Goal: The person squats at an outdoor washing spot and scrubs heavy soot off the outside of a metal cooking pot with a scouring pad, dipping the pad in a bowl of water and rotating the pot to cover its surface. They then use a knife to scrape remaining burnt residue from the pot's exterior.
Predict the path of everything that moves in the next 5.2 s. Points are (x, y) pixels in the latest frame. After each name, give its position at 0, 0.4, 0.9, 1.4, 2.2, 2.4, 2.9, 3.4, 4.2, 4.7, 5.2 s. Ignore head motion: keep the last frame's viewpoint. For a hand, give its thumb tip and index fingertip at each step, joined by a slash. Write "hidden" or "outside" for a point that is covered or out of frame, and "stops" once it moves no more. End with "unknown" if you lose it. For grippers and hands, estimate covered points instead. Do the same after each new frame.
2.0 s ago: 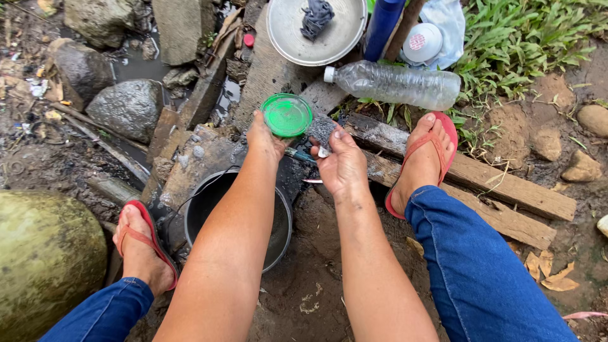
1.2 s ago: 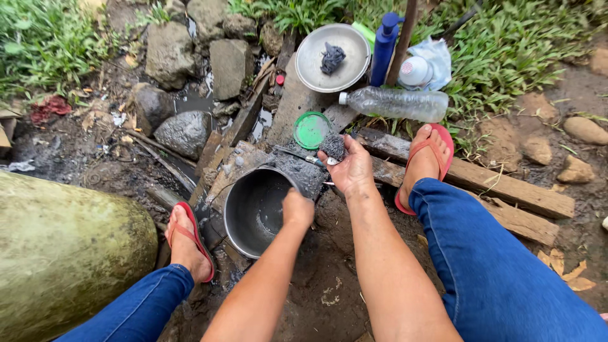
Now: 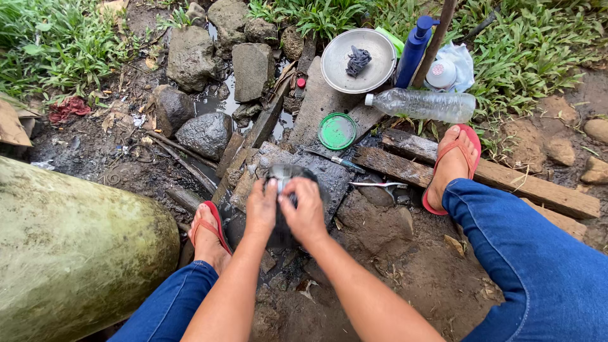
sooty metal pot with wire handle: (293, 201) (295, 201) (297, 195) (302, 192) (305, 198) (300, 198) (286, 208) (292, 219) (297, 208) stops
gray steel wool scouring pad: (293, 197) (332, 177) (315, 178) (316, 172) (316, 164) hidden hidden hidden (312, 173) (311, 178) hidden
small white soap piece: hidden hidden hidden (318, 192) (313, 163) hidden hidden hidden (308, 174) (308, 180) hidden
left hand: (271, 183)/(268, 183) (282, 182)/(280, 188) (282, 177)/(276, 197) (288, 170)/(283, 189) (280, 185)/(285, 195) (277, 189)/(282, 199) (264, 204)/(237, 192) (280, 190)/(277, 187) (267, 184)/(273, 198) stops
right hand: (285, 199)/(291, 193) (328, 168)/(330, 162) (307, 177)/(313, 168) (322, 197)/(323, 165) (311, 164)/(311, 152) (298, 201)/(293, 186) (283, 207)/(274, 193) (307, 204)/(303, 188) (308, 174)/(306, 161) (310, 179)/(306, 167) (305, 183)/(299, 172)

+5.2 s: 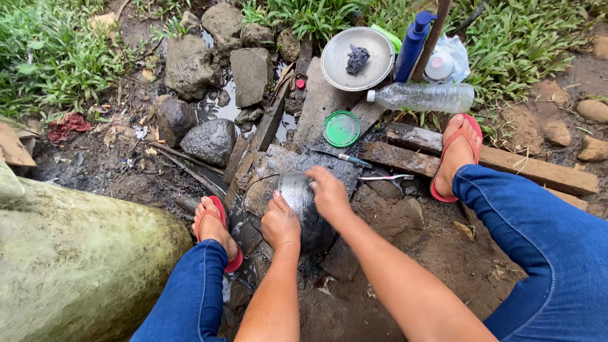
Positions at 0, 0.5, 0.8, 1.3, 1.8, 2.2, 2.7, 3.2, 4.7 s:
left hand: (276, 192)/(281, 204) (275, 194)/(281, 206) (274, 195)/(279, 206) (274, 197)/(280, 206) (275, 201)/(282, 213) (277, 207)/(283, 216) (286, 176)/(287, 188) (280, 178)/(285, 195) (280, 199)/(287, 213)
right hand: (314, 185)/(307, 174) (313, 194)/(307, 182) (327, 198)/(322, 185) (320, 197)/(314, 185) (321, 191)/(316, 180) (297, 208)/(288, 197) (322, 220)/(309, 206) (325, 211)/(313, 201) (333, 184)/(327, 175)

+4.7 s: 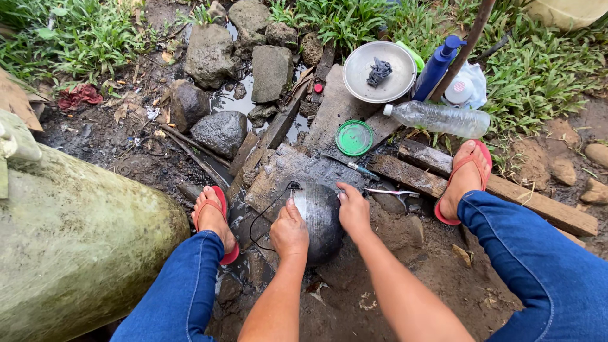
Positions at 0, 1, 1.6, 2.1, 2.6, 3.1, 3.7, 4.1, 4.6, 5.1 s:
sooty metal pot with wire handle: (315, 221) (315, 222) (312, 218) (313, 219) (314, 219) (314, 218) (316, 245) (324, 223) (320, 213) (318, 211)
gray steel wool scouring pad: (340, 195) (334, 186) hidden hidden hidden hidden hidden (344, 211) (339, 194) (350, 199)
left hand: (290, 200)/(293, 215) (289, 205)/(292, 215) (289, 194)/(292, 209) (290, 193)/(292, 205) (290, 193)/(293, 206) (291, 195)/(290, 207) (282, 204)/(273, 211) (309, 199)/(309, 207) (325, 198)/(327, 210) (333, 201)/(329, 215)
right hand: (342, 193)/(338, 183) (335, 185)/(331, 178) (324, 210)/(318, 197) (324, 221)/(314, 205) (325, 228)/(315, 213) (319, 214)/(312, 200) (333, 224)/(329, 209) (346, 215)/(343, 202) (342, 201)/(340, 185) (354, 203)/(353, 189)

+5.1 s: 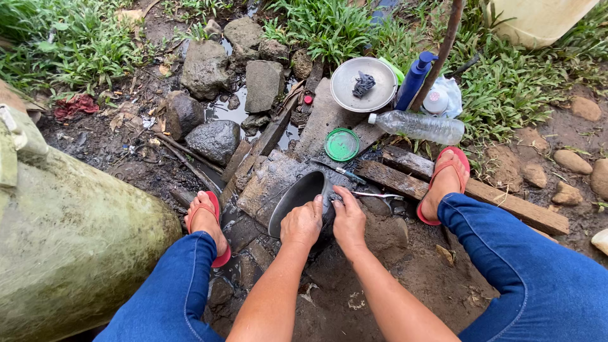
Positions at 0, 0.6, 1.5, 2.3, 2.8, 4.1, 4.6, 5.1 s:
sooty metal pot with wire handle: (304, 209) (317, 211) (314, 213) (306, 218) (295, 221) (291, 213) (293, 217) (296, 216)
gray steel wool scouring pad: (334, 197) (341, 198) (336, 156) (331, 181) (327, 196) (310, 188) hidden hidden
small white soap piece: hidden hidden hidden hidden hidden hidden (313, 208) (313, 229)
left hand: (318, 198)/(315, 213) (317, 207)/(299, 188) (285, 202)/(287, 187) (285, 193)/(288, 187) (266, 199)/(258, 183) (273, 202)/(254, 190) (318, 213)/(292, 192) (315, 220)/(304, 194)
right hand: (338, 201)/(337, 187) (344, 201)/(342, 189) (328, 157)/(334, 143) (303, 183)/(300, 178) (317, 204)/(314, 194) (303, 196)/(299, 190) (299, 194)/(306, 208) (293, 210)/(299, 224)

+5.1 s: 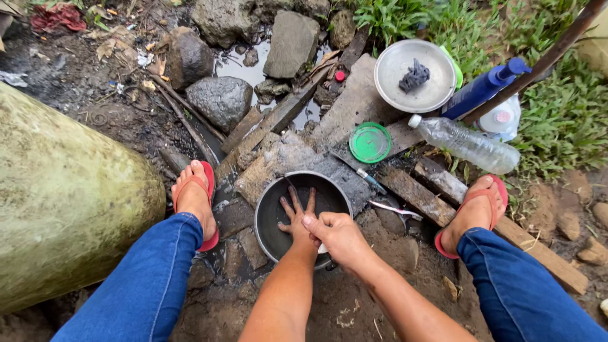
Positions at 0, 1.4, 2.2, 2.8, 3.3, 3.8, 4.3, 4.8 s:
sooty metal pot with wire handle: (303, 218) (297, 219) (299, 224) (322, 240) (324, 248) (326, 237) (329, 219) (338, 211)
small white soap piece: (323, 248) hidden hidden hidden hidden hidden (362, 193) (349, 213)
left hand: (320, 219)/(314, 188) (287, 176)/(303, 190) (280, 179)/(291, 189) (337, 201)/(315, 212) (336, 189)/(324, 204) (330, 177)/(319, 200) (308, 171)/(321, 201) (328, 188)/(341, 198)
right hand: (305, 219)/(308, 237) (310, 231)/(315, 223) (316, 234)/(315, 226) (330, 222)/(338, 215) (333, 207)/(340, 207) (332, 197)/(338, 201) (371, 174)/(364, 163) (338, 224)/(335, 216)

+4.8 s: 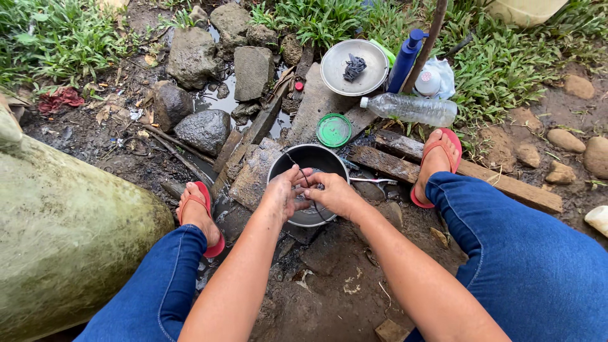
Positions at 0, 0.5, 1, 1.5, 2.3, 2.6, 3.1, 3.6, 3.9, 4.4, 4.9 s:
sooty metal pot with wire handle: (308, 184) (303, 192) (298, 195) (297, 199) (298, 199) (300, 194) (299, 186) (304, 185) (299, 186) (302, 190) (300, 195)
small white soap piece: (318, 185) (314, 204) (314, 204) (314, 204) (314, 204) (314, 204) hidden hidden hidden hidden hidden
left hand: (295, 168)/(309, 175) (295, 167)/(291, 168) (312, 177)/(297, 177) (314, 177)/(298, 186) (309, 185)/(307, 187) (296, 162)/(303, 172) (296, 148)/(302, 162) (294, 158)/(297, 162) (291, 152)/(298, 162) (270, 189)/(262, 182) (295, 218)/(286, 209)
right hand: (309, 193)/(307, 189) (318, 197)/(319, 191) (322, 182)/(324, 181) (319, 179)/(323, 185) (328, 191)/(322, 186) (335, 180)/(344, 171) (323, 196)/(327, 188) (325, 207)/(326, 200) (320, 224)/(319, 215) (316, 201)/(313, 190) (308, 195)/(304, 185)

